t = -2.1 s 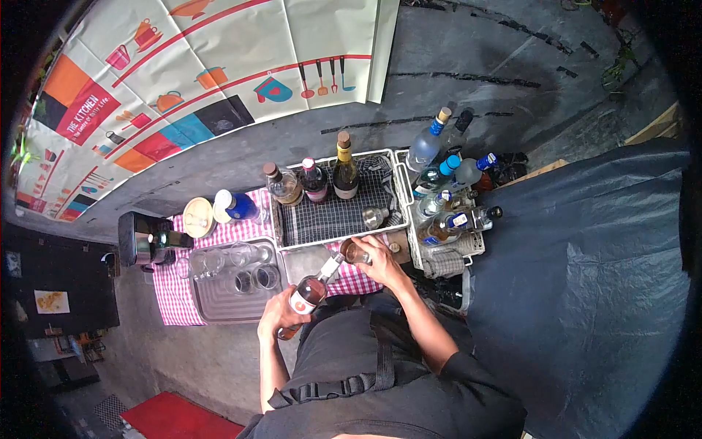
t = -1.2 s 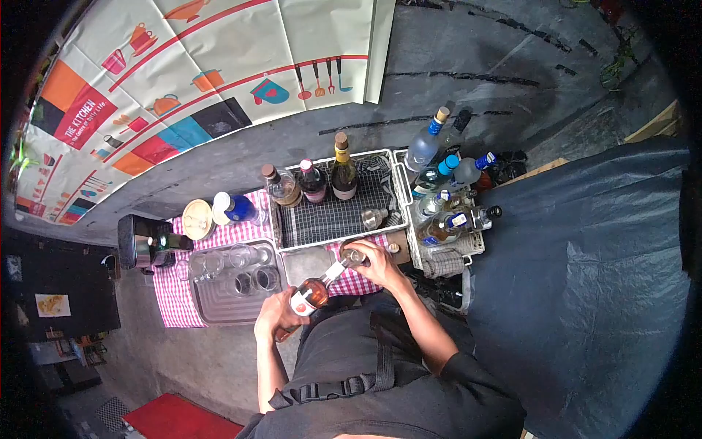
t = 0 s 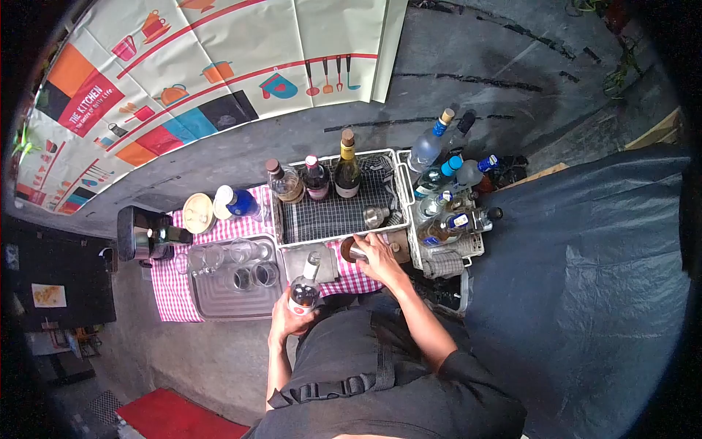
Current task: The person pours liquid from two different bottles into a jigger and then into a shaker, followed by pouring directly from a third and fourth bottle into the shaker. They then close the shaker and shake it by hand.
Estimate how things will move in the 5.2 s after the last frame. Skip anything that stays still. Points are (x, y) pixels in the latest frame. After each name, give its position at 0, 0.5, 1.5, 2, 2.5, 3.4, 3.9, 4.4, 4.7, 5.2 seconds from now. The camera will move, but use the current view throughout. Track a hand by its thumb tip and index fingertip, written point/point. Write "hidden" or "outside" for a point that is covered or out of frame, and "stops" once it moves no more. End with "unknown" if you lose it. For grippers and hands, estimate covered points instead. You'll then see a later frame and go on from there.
amber rum bottle with white label: (303, 295) (300, 296) (295, 299) (299, 288) (302, 293) (322, 331) (349, 347) (338, 345) (320, 341) (316, 325)
small clear jigger glass: (359, 251) (363, 246) (341, 218) stops
white rum bottle cap: (395, 247) hidden hidden (390, 246) (381, 246) (352, 330) (380, 356) (370, 357) (342, 358) (339, 328)
left hand: (316, 313)/(299, 290) (316, 312)/(297, 293) (314, 309)/(291, 299) (317, 302)/(294, 288) (316, 305)/(295, 285) (326, 348)/(315, 319) (353, 365)/(341, 338) (341, 364)/(331, 337) (321, 359)/(312, 330) (314, 344)/(307, 313)
right hand: (361, 262)/(356, 235) (361, 257)/(359, 228) (339, 228)/(340, 204) (393, 250)/(397, 236) (381, 253)/(385, 242) (348, 326)/(361, 311) (378, 356)/(388, 343) (366, 350)/(379, 344) (346, 351)/(352, 340) (341, 326)/(350, 314)

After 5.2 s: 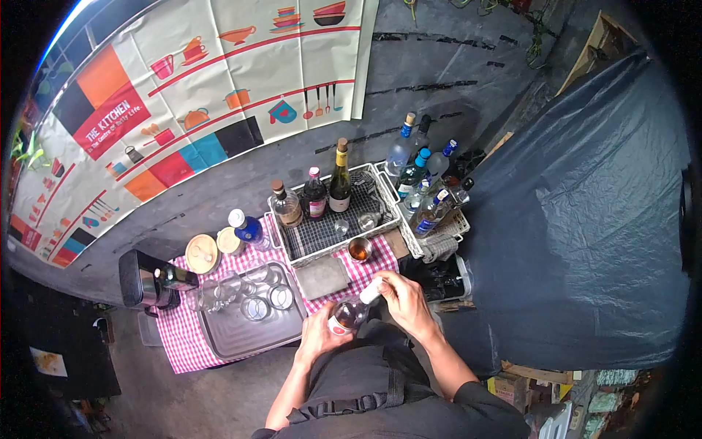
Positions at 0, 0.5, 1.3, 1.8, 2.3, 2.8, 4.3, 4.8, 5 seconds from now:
amber rum bottle with white label: (348, 315) (385, 238) (368, 171) (362, 178) stops
white rum bottle cap: (378, 283) (416, 203) (375, 147) (368, 159) (369, 156) stops
squat clear liquor bottle with tan label: (287, 207) (287, 207) (287, 207) (286, 207) (285, 209) (282, 203) (329, 336) (333, 333) hidden
left hand: (350, 334)/(337, 306) (400, 262)/(374, 223) (287, 212)/(273, 212) (290, 198)/(266, 197) (286, 197)/(273, 193) (280, 195)/(271, 187) (335, 317)/(326, 316) (342, 317)/(329, 318) (345, 313)/(336, 311)
right hand: (378, 285)/(382, 277) (393, 228)/(392, 215) (369, 162)/(368, 154) (364, 173)/(361, 166) (363, 177)/(374, 173) (371, 172)/(378, 157) (329, 314)/(325, 302) (333, 320)/(327, 302) (334, 317)/(331, 297)

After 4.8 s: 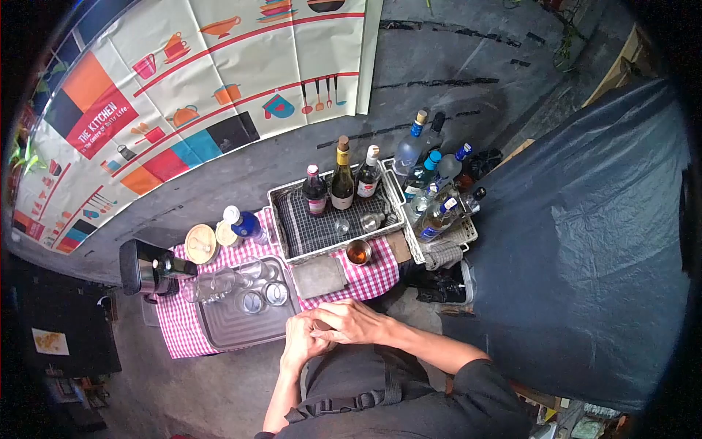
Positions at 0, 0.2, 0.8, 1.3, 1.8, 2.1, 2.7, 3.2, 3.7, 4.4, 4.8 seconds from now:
small clear jigger glass: (341, 226) (341, 226) (341, 226) (341, 226) (341, 226) (341, 226) (341, 226) (342, 226) (349, 229) (358, 261) (358, 262)
squat clear liquor bottle with tan label: (321, 340) hidden hidden hidden (351, 324) (337, 319) (331, 315) (331, 320) (332, 312) (337, 300) (333, 302)
brown-topped bottle stopper: hidden hidden hidden hidden (359, 300) (388, 259) (384, 247) stops
left hand: (329, 328)/(316, 327) (333, 324)/(323, 321) (347, 334)/(332, 327) (354, 331)/(341, 323) (360, 316)/(353, 312) (343, 308)/(339, 305) (330, 305)/(325, 304) (328, 310)/(325, 310) (333, 294)/(327, 295) (353, 285)/(339, 283) (349, 286)/(334, 281)
right hand: (316, 335)/(312, 315) (317, 333)/(317, 311) (322, 336)/(320, 315) (333, 329)/(339, 320) (353, 296)/(356, 294) (380, 267)/(382, 255) (384, 255)/(387, 240) (351, 235)/(337, 216) (347, 241)/(340, 222) (362, 272)/(352, 251) (362, 272)/(351, 251)

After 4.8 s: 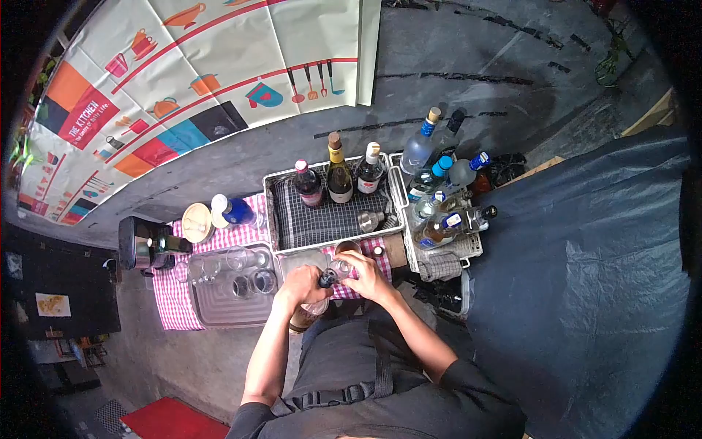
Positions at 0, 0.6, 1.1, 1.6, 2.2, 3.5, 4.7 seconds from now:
squat clear liquor bottle with tan label: (310, 306) (312, 303) (311, 301) (311, 299) (315, 299) (319, 293) (321, 291)

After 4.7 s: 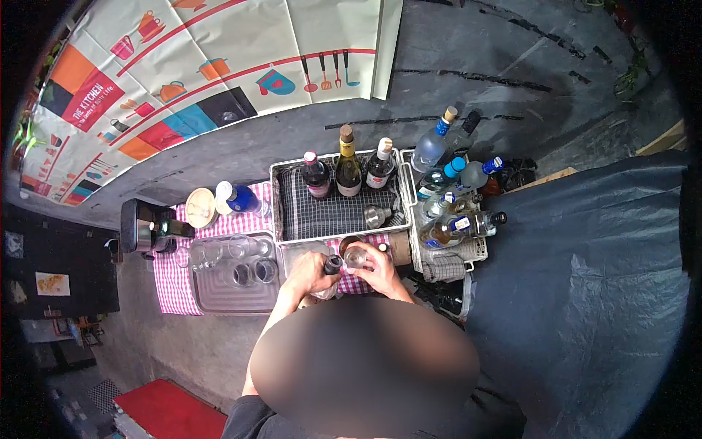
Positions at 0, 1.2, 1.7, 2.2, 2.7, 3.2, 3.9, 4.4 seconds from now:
squat clear liquor bottle with tan label: (322, 285) (312, 301) (315, 294) stops

